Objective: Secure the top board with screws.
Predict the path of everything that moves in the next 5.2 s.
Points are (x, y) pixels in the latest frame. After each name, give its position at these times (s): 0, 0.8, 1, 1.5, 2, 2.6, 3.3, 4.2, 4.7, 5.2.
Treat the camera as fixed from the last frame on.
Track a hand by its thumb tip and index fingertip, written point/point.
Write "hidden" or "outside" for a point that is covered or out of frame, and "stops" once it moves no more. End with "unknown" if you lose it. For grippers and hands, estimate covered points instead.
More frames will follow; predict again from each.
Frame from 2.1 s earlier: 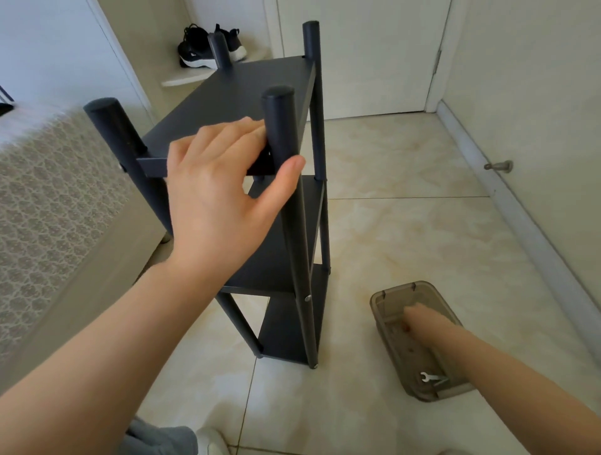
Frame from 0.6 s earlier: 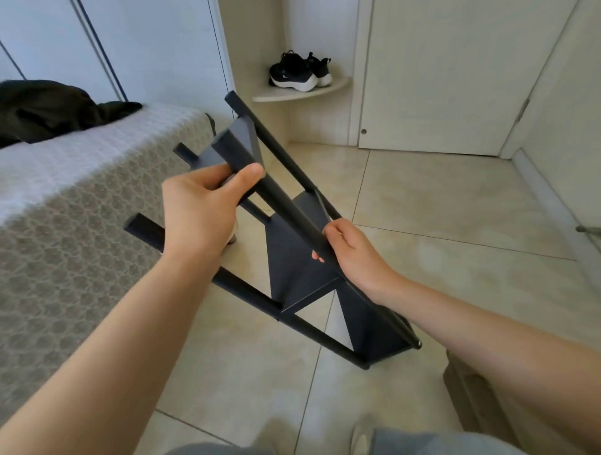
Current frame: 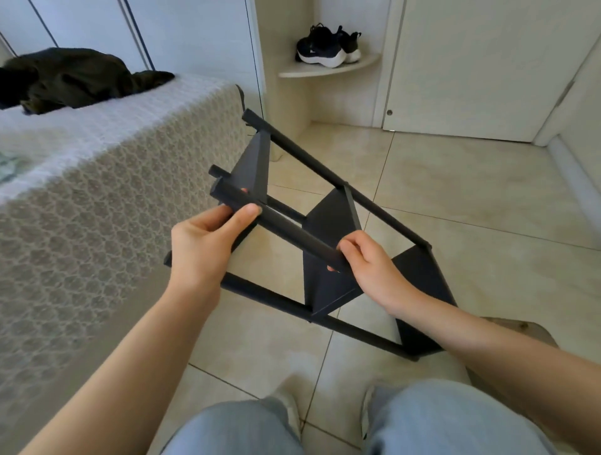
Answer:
black three-tier shelf rack: (329, 253) (324, 275) (324, 279) (326, 282) (324, 279) (323, 278) (321, 277) (320, 276) stops
left hand: (255, 205)/(254, 201) (249, 321)/(252, 314) (253, 333)/(255, 325) (254, 347)/(245, 334) (258, 342)/(262, 308) (263, 347)/(266, 330) stops
right hand: (342, 243)/(335, 251) (322, 293)/(322, 300) (323, 301)/(323, 308) (322, 315)/(324, 320) (317, 318)/(321, 325) (303, 319)/(303, 323) (274, 333)/(271, 330) (262, 342)/(259, 350) stops

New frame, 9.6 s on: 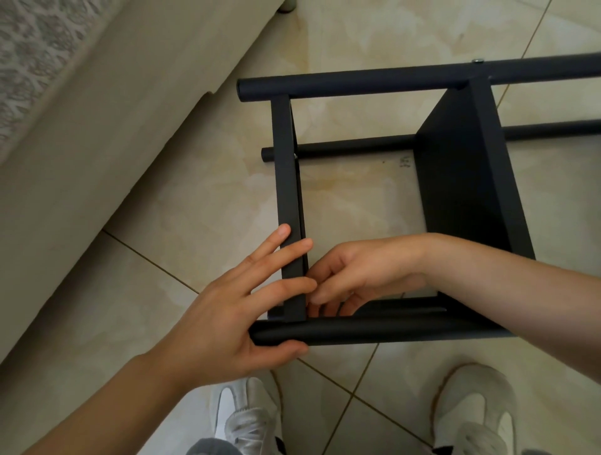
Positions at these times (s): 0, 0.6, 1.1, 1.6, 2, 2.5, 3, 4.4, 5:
black three-tier shelf rack: (471, 186) (478, 200) (508, 208) hidden hidden hidden hidden hidden hidden
left hand: (310, 338)/(318, 281) (311, 329)/(288, 280) (312, 308)/(280, 252) unknown
right hand: (309, 302)/(299, 314) (358, 317)/(336, 305) (396, 316)/(368, 289) (511, 212)/(447, 173) unknown

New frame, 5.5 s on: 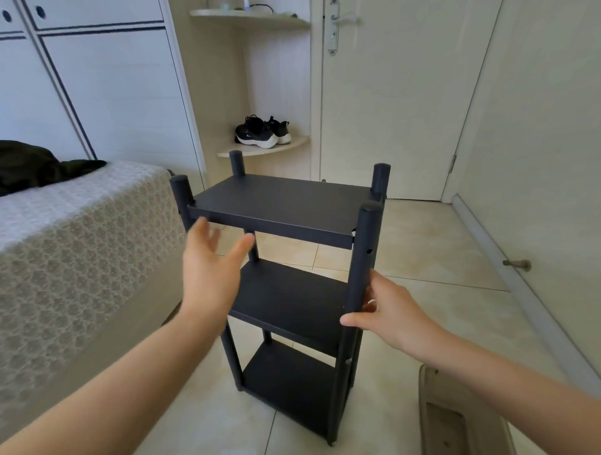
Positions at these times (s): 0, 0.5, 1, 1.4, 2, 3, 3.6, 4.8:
black three-tier shelf rack: (291, 302) (302, 308) (317, 309) (322, 312) (319, 319) (319, 321) (318, 323) (327, 316)
left hand: (246, 231)/(207, 211) (330, 233)/(334, 235) (342, 232)/(353, 247) (343, 235)/(347, 256) (348, 245)/(339, 255) (356, 254)/(358, 261) (356, 255)/(359, 263) (354, 254)/(362, 257)
right hand: (334, 314)/(344, 276) (354, 283)/(350, 278) (361, 280)/(356, 277) (362, 284)/(358, 281) (415, 381)/(414, 374) outside outside outside

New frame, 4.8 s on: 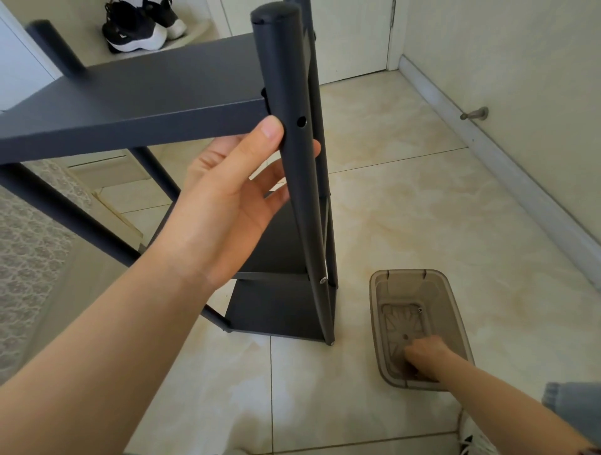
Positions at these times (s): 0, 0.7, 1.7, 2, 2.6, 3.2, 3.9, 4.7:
black three-tier shelf rack: (263, 244) (233, 249) (237, 239) stops
long silver screw: hidden (376, 275) (323, 128) (319, 125) (309, 125) stops
left hand: (274, 133)/(290, 137) (275, 131)/(296, 135) (240, 82)/(250, 111) (246, 96)/(253, 116) (246, 94)/(260, 115) (241, 89)/(251, 124) (243, 94)/(260, 132) (248, 94)/(255, 126)
right hand: (419, 361)/(415, 358) (376, 275)/(386, 284) (348, 136)/(331, 129) (328, 151)/(326, 134) (309, 148)/(315, 134) (302, 142)/(302, 128) (300, 139)/(306, 128) (303, 126)/(302, 124)

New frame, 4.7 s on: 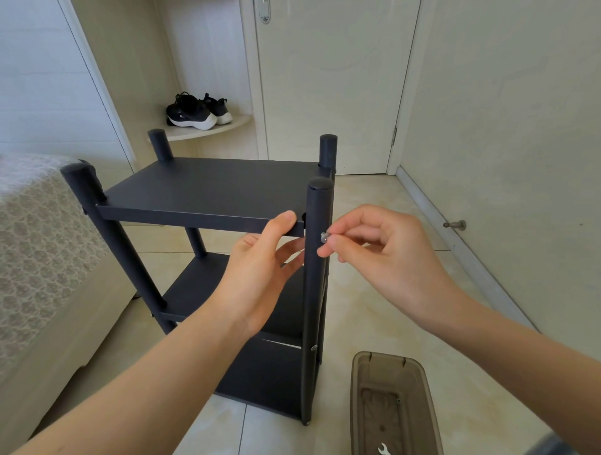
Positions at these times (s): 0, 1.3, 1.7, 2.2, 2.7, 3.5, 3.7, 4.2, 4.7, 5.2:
black three-tier shelf rack: (261, 302) (267, 302) (269, 302) (269, 299) (270, 301) (287, 291) (291, 289) (301, 289) (302, 288) (287, 289)
long silver screw: (325, 237) (321, 233) (322, 231) (321, 230) (321, 230) (319, 230) (321, 228) (325, 228) (326, 227) (331, 224)
left hand: (294, 212)/(289, 223) (301, 218)/(285, 212) (326, 232)/(315, 195) (323, 229)/(311, 199) (320, 223)/(303, 199) (319, 220)/(297, 209) (322, 218)/(300, 209) (326, 218)/(307, 213) (326, 218)/(308, 212) (332, 219)/(315, 202)
right hand: (324, 236)/(324, 236) (319, 232)/(312, 194) (324, 233)/(314, 197) (348, 232)/(341, 203) (375, 341)/(371, 337) (385, 398)/(382, 398) (391, 386)/(389, 388) (384, 375)/(382, 383) (383, 381)/(377, 378) (354, 333)/(356, 340)

